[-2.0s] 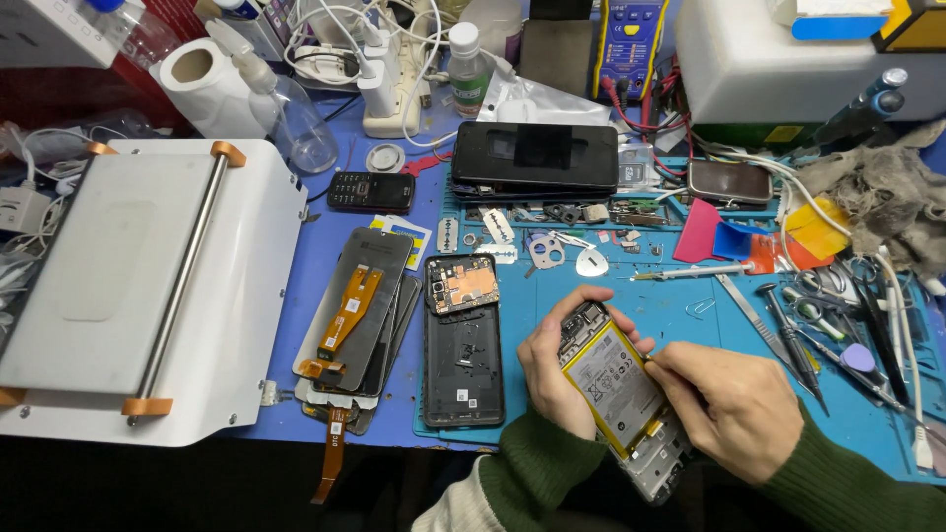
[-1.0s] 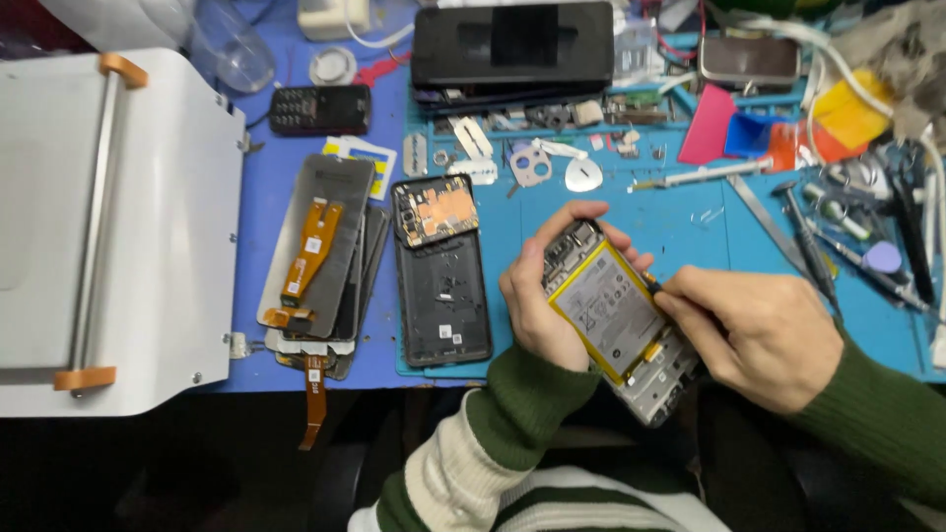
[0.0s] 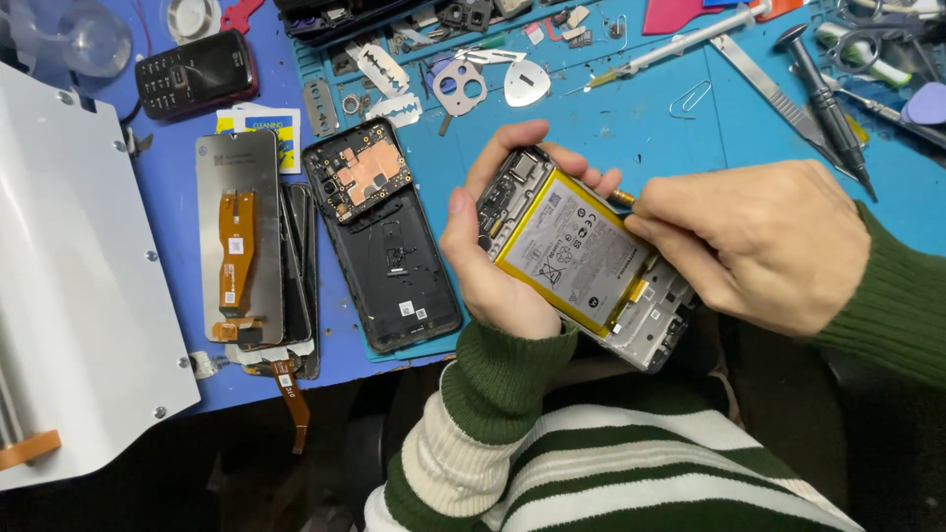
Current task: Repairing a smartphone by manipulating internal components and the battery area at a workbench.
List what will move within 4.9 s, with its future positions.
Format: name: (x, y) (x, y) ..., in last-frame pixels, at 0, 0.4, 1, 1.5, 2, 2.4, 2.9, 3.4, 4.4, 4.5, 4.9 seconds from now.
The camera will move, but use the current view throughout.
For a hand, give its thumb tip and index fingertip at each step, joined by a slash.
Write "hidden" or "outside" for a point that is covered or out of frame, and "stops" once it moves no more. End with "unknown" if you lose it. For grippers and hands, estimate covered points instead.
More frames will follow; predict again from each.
right hand: (645, 225)/(676, 240) (646, 230)/(679, 254) (585, 190)/(638, 215) (642, 238)/(676, 252) (644, 227)/(686, 252) (639, 232)/(680, 251) (641, 227)/(682, 240) (626, 223)/(664, 234) (633, 217)/(645, 218) (632, 221)/(646, 223) (651, 241)/(667, 243)

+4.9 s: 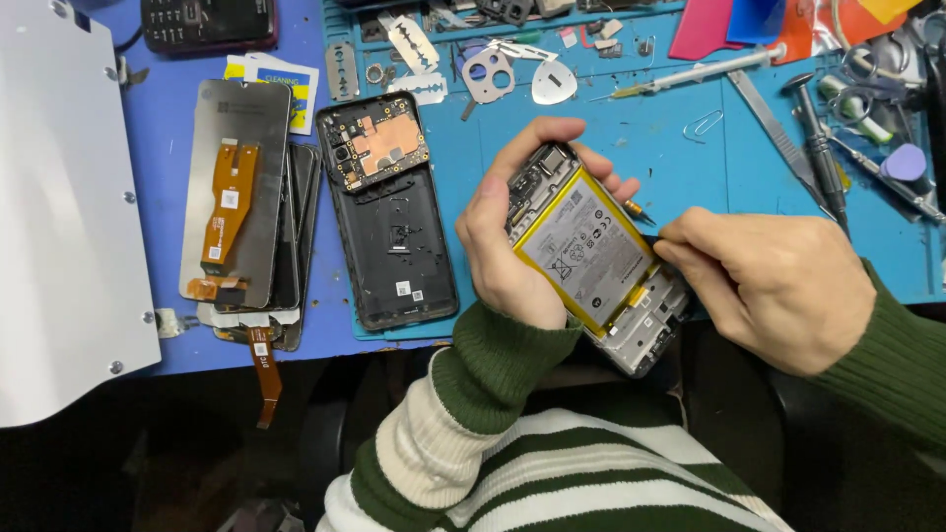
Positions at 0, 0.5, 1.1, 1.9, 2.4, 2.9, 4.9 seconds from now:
opened smartphone with yellow-edged battery: (596, 257) (593, 252) (592, 255) (594, 264) (598, 265) (596, 259) (632, 258)
thin black pry tool: (653, 241) (653, 235) hidden hidden hidden hidden (692, 202)
left hand: (498, 181)/(577, 132) (498, 173)/(582, 125) (492, 179)/(580, 127) (497, 186)/(582, 141) (498, 176)/(582, 132) (485, 162)/(582, 120) (525, 164)/(613, 117)
right hand: (667, 252)/(680, 256) (660, 248)/(680, 260) (636, 212)/(629, 216) (633, 215)/(632, 219) (621, 191)/(643, 211) (635, 193)/(636, 194) unknown

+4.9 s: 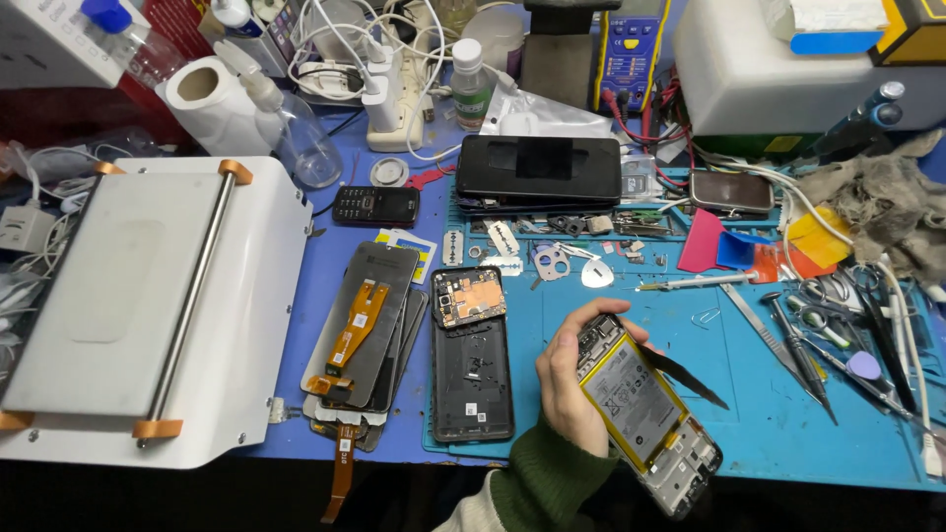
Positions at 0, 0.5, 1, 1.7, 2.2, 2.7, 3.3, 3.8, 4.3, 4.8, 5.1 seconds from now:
opened smartphone with yellow-edged battery: (643, 412) (644, 413) (641, 408) (638, 413) (637, 413) (637, 414) (630, 411) (625, 403) stops
thin black pry tool: (683, 375) (684, 377) (682, 374) (653, 357) hidden hidden (648, 363) (642, 360) hidden hidden hidden

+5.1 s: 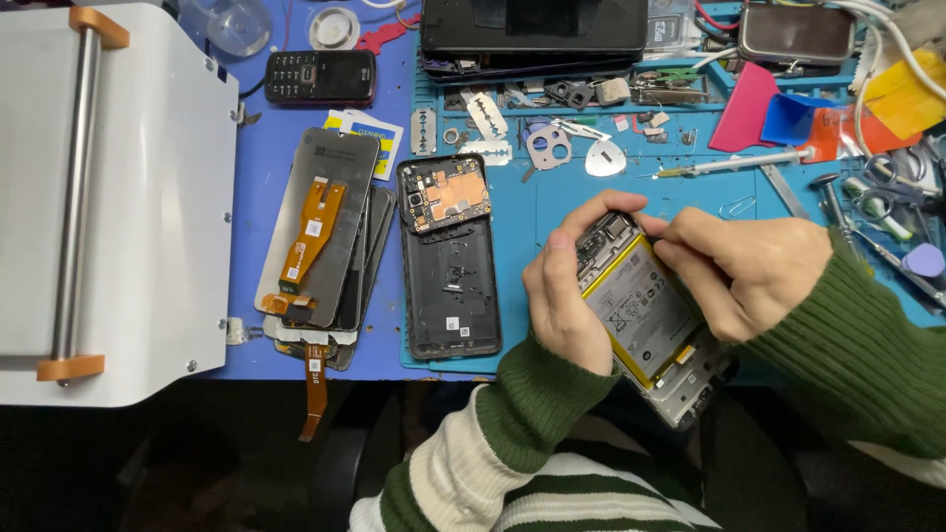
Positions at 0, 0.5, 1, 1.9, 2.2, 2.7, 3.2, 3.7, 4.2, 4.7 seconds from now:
right hand: (666, 245)/(688, 267) (675, 255)/(682, 276) (667, 242)/(655, 231) (686, 277)/(689, 294) (669, 255)/(675, 275) (666, 253)/(659, 250) (671, 267)/(699, 288) (680, 274)/(698, 299) (663, 255)/(649, 244) (657, 254)/(653, 234)

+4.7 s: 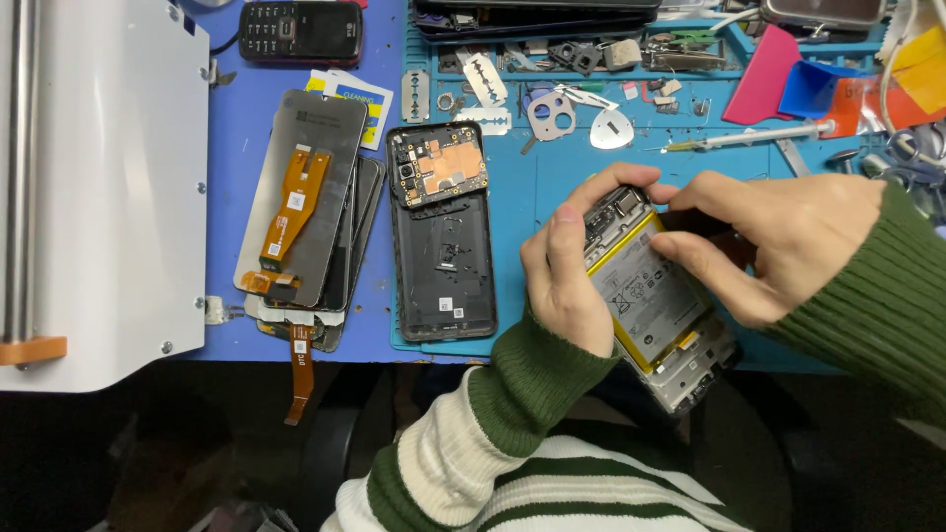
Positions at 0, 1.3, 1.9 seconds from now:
right hand: (667, 231)/(664, 209) (672, 222)/(681, 227) (673, 230)/(696, 250)

